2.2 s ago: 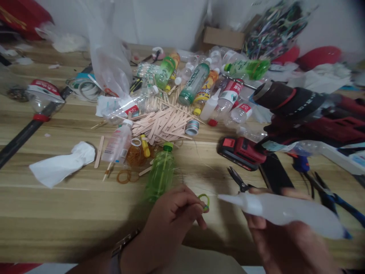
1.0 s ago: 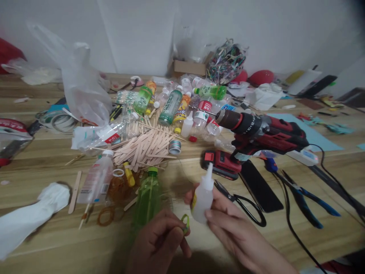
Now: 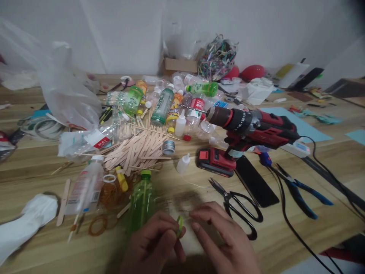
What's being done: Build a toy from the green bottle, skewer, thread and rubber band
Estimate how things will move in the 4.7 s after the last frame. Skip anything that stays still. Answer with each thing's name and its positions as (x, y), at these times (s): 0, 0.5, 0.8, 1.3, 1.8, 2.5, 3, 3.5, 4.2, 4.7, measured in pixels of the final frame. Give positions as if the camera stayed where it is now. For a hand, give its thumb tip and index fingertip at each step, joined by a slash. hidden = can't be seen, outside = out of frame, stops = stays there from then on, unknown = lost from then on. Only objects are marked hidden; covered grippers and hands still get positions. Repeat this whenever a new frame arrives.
green plastic ring: (180, 225) (186, 226) (189, 224) (189, 218) (187, 220) (191, 227) (189, 223) (188, 221) (187, 223) (193, 230)
thin thread: hidden (197, 217) (199, 218) hidden hidden (184, 217) (191, 214) (198, 217) (202, 215) (203, 216)
left hand: (176, 228)/(183, 245) (186, 228)/(191, 244) (188, 229)/(192, 240) (188, 230)/(195, 236) (187, 231)/(199, 234) (189, 243)/(196, 259) (187, 235)/(191, 252) (190, 225)/(187, 233) (190, 229)/(191, 240) (188, 237)/(198, 239)
right hand: (196, 220)/(190, 219) (192, 239)/(187, 240) (191, 232)/(189, 242) (192, 229)/(192, 237) (196, 226)/(190, 235) (193, 228)/(193, 241) (194, 222)/(194, 238) (204, 233)/(197, 233) (206, 240)/(195, 243) (204, 241)/(195, 248)

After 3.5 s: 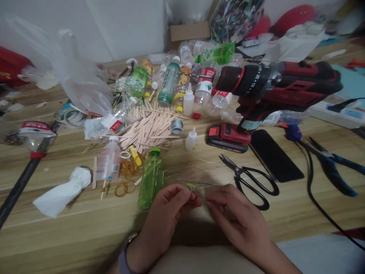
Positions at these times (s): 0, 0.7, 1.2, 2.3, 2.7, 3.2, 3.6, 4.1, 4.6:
green plastic ring: (192, 186) (192, 189) (198, 196) (197, 207) hidden hidden hidden hidden hidden
thin thread: (202, 184) (207, 184) (208, 184) (201, 184) (196, 183) (201, 185) (200, 183) (196, 184) (194, 183)
left hand: (193, 189)/(192, 197) (195, 194)/(196, 203) (193, 200)/(203, 203) (192, 208)/(195, 223) (190, 203)/(198, 214) (193, 212)/(205, 220) (189, 206)/(196, 218) (190, 207)/(196, 220) (188, 210)/(195, 223)
right hand: (209, 198)/(202, 198) (210, 203)/(199, 205) (208, 203)/(199, 209) (205, 204)/(199, 206) (204, 201)/(198, 207) (202, 215)/(195, 218) (204, 204)/(196, 211) (205, 205)/(196, 208) (205, 208)/(198, 211)

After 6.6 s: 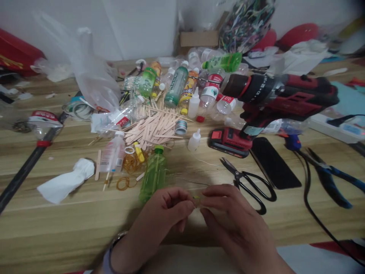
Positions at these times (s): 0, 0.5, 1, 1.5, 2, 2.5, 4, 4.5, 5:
green plastic ring: (197, 200) (195, 208) (198, 205) (202, 229) (205, 246) (203, 217) (192, 228) (193, 230) (194, 231)
left hand: (196, 203)/(192, 211) (191, 200)/(190, 206) (183, 199)/(192, 204) (186, 223)/(188, 232) (185, 238)/(188, 255) (197, 215)/(186, 213) (203, 219)/(196, 216) (203, 224)/(194, 218) (205, 225)/(196, 217)
right hand: (208, 207)/(201, 207) (212, 209)/(206, 216) (223, 206)/(221, 220) (219, 212)/(219, 231) (214, 224)/(215, 244) (215, 193)/(217, 205) (199, 240)/(195, 247) (192, 239)/(217, 245) (203, 243)/(202, 250)

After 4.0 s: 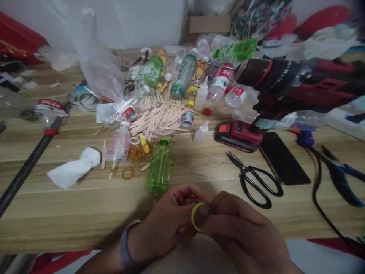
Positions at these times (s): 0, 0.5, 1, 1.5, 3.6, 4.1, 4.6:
green plastic ring: (200, 217) (200, 219) (202, 220) (197, 220) hidden hidden (181, 195)
thin thread: (210, 177) (211, 177) (211, 176) (211, 177) hidden hidden (206, 166)
left hand: (213, 209)/(204, 206) (212, 214)/(201, 208) (214, 215)/(204, 207) (210, 213)/(195, 208) unknown
right hand: (206, 229)/(202, 235) (199, 228)/(225, 234) (210, 232)/(210, 238) unknown

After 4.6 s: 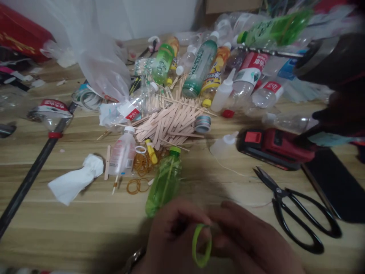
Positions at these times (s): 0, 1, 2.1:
green plastic ring: (201, 244) (228, 240) (233, 273)
thin thread: (237, 201) (228, 202) (232, 209)
left hand: (210, 229)/(205, 232) (210, 229)/(223, 235) (201, 247)/outside
right hand: (211, 235)/(199, 230) (225, 223)/(226, 236) (253, 272)/outside

